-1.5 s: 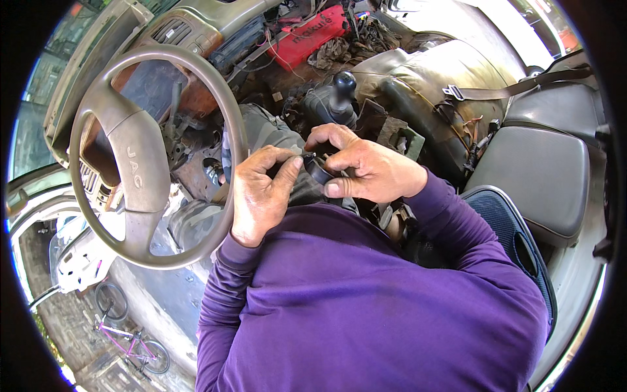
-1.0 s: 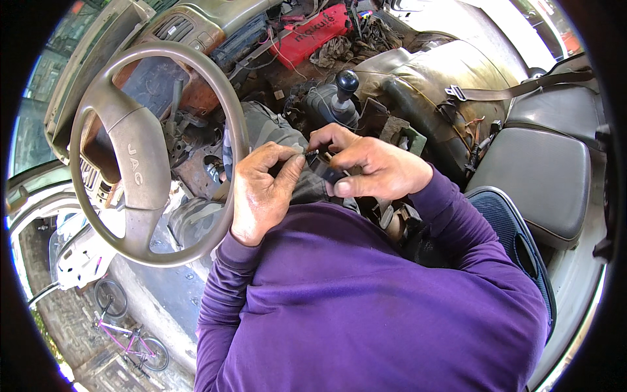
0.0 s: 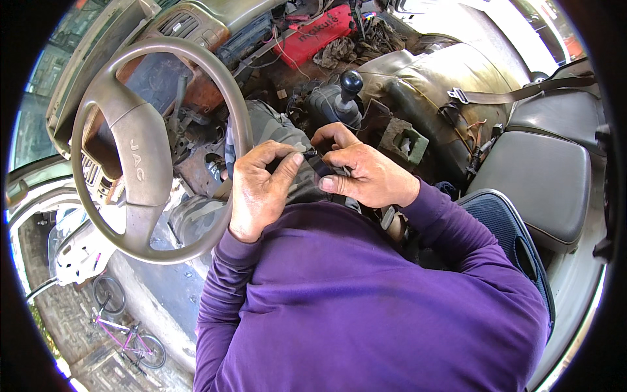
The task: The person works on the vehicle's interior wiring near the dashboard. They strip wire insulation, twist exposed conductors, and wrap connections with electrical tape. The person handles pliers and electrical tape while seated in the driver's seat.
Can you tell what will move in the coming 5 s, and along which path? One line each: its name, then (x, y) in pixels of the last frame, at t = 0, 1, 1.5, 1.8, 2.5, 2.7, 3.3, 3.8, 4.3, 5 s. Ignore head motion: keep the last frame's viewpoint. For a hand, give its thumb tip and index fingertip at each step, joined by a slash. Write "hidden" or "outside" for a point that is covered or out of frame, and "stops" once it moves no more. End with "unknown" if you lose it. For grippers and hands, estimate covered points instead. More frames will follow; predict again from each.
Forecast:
roll of black electrical tape: (320, 167) (324, 166) (327, 168) (319, 164) (320, 148) (311, 141) (333, 152) (336, 144) (331, 157) (340, 133)
short orange wire with terminal: (308, 154) (314, 156) (317, 157) (314, 163) (307, 178) (305, 183) (285, 157) (290, 135) (307, 143) (311, 165)
left hand: (300, 155)/(298, 157) (305, 160)/(302, 158) (306, 159)/(303, 155) (301, 156)/(298, 153) (308, 157)/(305, 140) (304, 146)/(297, 141) (263, 135)/(255, 112) (314, 164)/(307, 142) (308, 170)/(310, 161) (297, 153)/(297, 138)
right hand: (320, 193)/(324, 178) (334, 195)/(313, 175) (330, 192)/(333, 174) (318, 185)/(325, 171) (332, 172)/(329, 154) (323, 164)/(318, 146) (347, 171)/(340, 155) (346, 165)/(339, 149) (345, 176)/(337, 163) (349, 154)/(348, 138)

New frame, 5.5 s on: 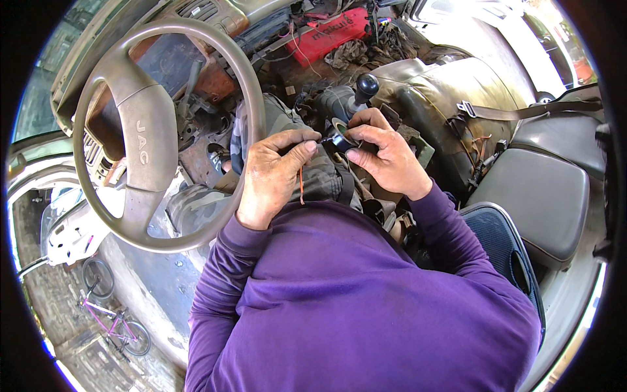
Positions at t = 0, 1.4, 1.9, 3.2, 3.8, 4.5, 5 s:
roll of black electrical tape: (342, 136) (338, 157) (319, 166) (334, 156) (339, 149) (329, 139) (335, 147)
short orange wire with terminal: (301, 178) (300, 200) hidden (306, 201) (311, 204) (341, 155) (329, 143)
left hand: (315, 147)/(310, 135) (319, 152)/(316, 148) (310, 146)/(307, 144) (321, 155)/(316, 152) (321, 155)/(316, 154) (323, 166)/(322, 161) (320, 153)/(316, 147)
right hand: (347, 156)/(344, 138) (342, 179)/(346, 163) (318, 197)/(322, 181) (334, 178)/(335, 161) (333, 177)/(338, 156) (337, 172)/(327, 147) (332, 164)/(341, 153)

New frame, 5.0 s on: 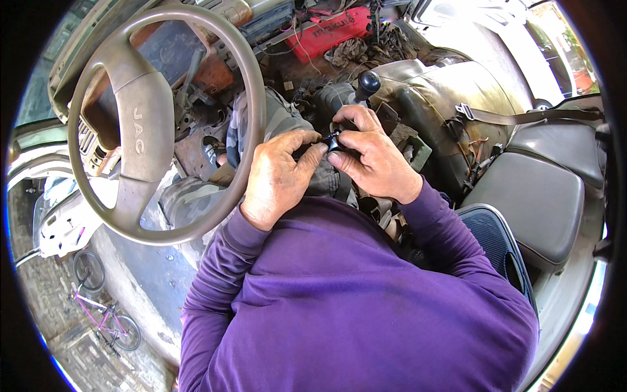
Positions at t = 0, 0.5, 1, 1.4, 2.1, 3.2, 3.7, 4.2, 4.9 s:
roll of black electrical tape: (335, 143) (340, 127) (330, 123) (344, 154) (334, 159) (336, 148) (340, 146) (384, 114) (470, 133)
short orange wire with terminal: (329, 138) (340, 152) (338, 150) (334, 149) (327, 148) (327, 143) hidden hidden (319, 148)
left hand: (320, 149)/(316, 142) (322, 154)/(323, 148) (325, 157)/(324, 152) (320, 154)/(319, 149) (317, 157)/(316, 152) (319, 153)/(316, 148) (310, 140)/(311, 131) (341, 96)/(341, 100) (337, 123)/(328, 119)
right hand: (331, 160)/(340, 149) (340, 165)/(326, 134) (347, 170)/(330, 122) (349, 195)/(336, 163) (333, 184)/(330, 157) (339, 171)/(339, 157) (329, 169)/(334, 138) (347, 132)/(352, 117) (423, 107)/(421, 104)

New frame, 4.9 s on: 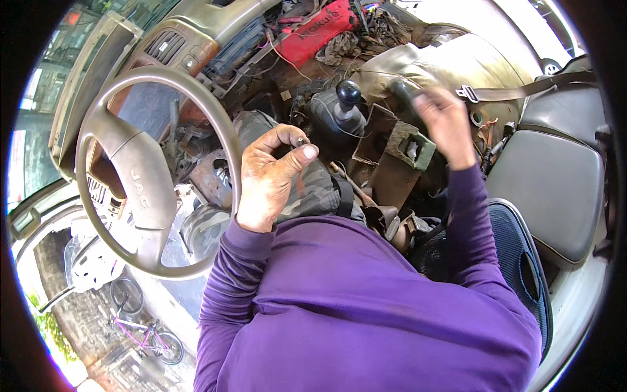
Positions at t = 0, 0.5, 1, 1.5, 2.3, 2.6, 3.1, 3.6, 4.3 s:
short orange wire with terminal: (300, 179) (269, 162) (273, 200) (261, 195) (267, 189) (268, 191) (258, 195) (257, 196) (251, 205)
small relay with copper coil: hidden (256, 179) (236, 207) (236, 195) (238, 194) (241, 195) (239, 192) (241, 192) (236, 201)
left hand: (313, 151)/(304, 147) (285, 189)/(261, 154) (254, 221)/(214, 188) (250, 207)/(222, 180) (253, 204)/(230, 182) (257, 206)/(232, 183) (254, 206)/(230, 180) (254, 205)/(230, 181) (255, 211)/(224, 184)
right hand: (415, 100)/(414, 96) (274, 185)/(277, 174) (279, 210)/(273, 197) (267, 198)/(264, 191) (269, 190)/(268, 185) (269, 191)/(266, 188) (266, 198)/(265, 190) (264, 198)/(266, 193) (260, 206)/(267, 201)

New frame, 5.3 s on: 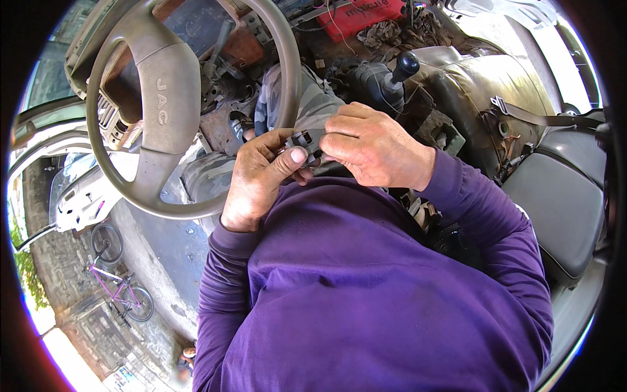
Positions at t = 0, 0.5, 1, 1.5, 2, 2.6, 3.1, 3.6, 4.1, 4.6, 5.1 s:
roll of black electrical tape: (504, 127) (504, 127) (504, 127) (504, 127) (504, 128) (367, 72) (301, 82) (314, 93) (303, 90) (312, 104) (316, 127)
short orange wire with terminal: hidden hidden (368, 64) (342, 62) (328, 61) (284, 55) (308, 96) (208, 82) (247, 80) (270, 86) (271, 79)
small relay with copper coil: (302, 146) (301, 149) (354, 115) (346, 121) (341, 116) (314, 109) (271, 119) (233, 130) (267, 125) (273, 128) (279, 128)
short red wire with terminal: hidden hidden hidden (508, 137) (481, 122) (388, 88) (340, 118) (257, 110) (307, 108) hidden hidden
left hand: (303, 147)/(306, 138) (309, 150)/(298, 129) (364, 115)/(362, 101) (348, 104)/(348, 100) (348, 116)/(347, 103) (354, 113)/(344, 89) (328, 124)/(320, 104) (259, 112)/(263, 101) (297, 115)/(293, 112) (298, 118)/(293, 105) (298, 120)/(295, 115)
right hand: (338, 159)/(335, 154) (343, 158)/(350, 131) (509, 141)/(508, 139) (519, 140)/(517, 134) (490, 131)/(498, 131) (358, 109)/(358, 90) (323, 127)/(309, 102) (323, 117)/(317, 98) (315, 116)/(317, 117) (320, 130)/(318, 110) (325, 142)/(330, 140)

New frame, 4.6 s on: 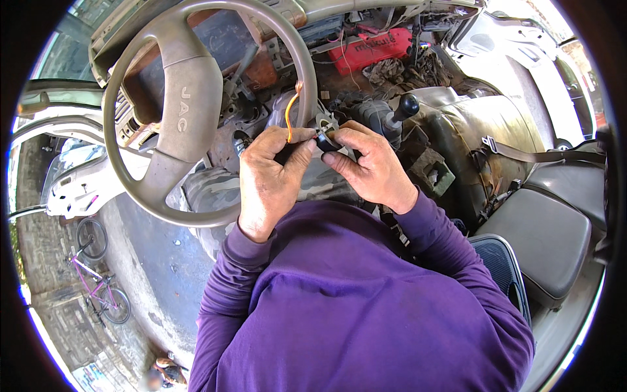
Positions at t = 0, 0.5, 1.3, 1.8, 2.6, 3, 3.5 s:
roll of black electrical tape: (327, 136) (330, 157) (332, 133) (334, 137) (338, 141) (339, 137) (332, 141)
short orange wire with terminal: (288, 114) (289, 108) (312, 116) (306, 120) (319, 129) (311, 124) (302, 121)
small relay with copper coil: (286, 153) (290, 153) (300, 162) (303, 168) (307, 173) (305, 172) (299, 170)
short red wire with terminal: hidden hidden (327, 152) (331, 157) (338, 166) (335, 164) (332, 162)
left hand: (310, 146)/(306, 134) (308, 148)/(306, 143) (318, 163)/(316, 155) (325, 168)/(324, 161) (327, 174)/(325, 166) (327, 173)/(324, 167) (323, 169)/(320, 164)
right hand: (327, 160)/(327, 142) (331, 171)/(334, 170) (338, 175)/(327, 139) (343, 187)/(334, 150) (346, 199)/(329, 155) (360, 187)/(338, 148) (337, 188)/(331, 161)

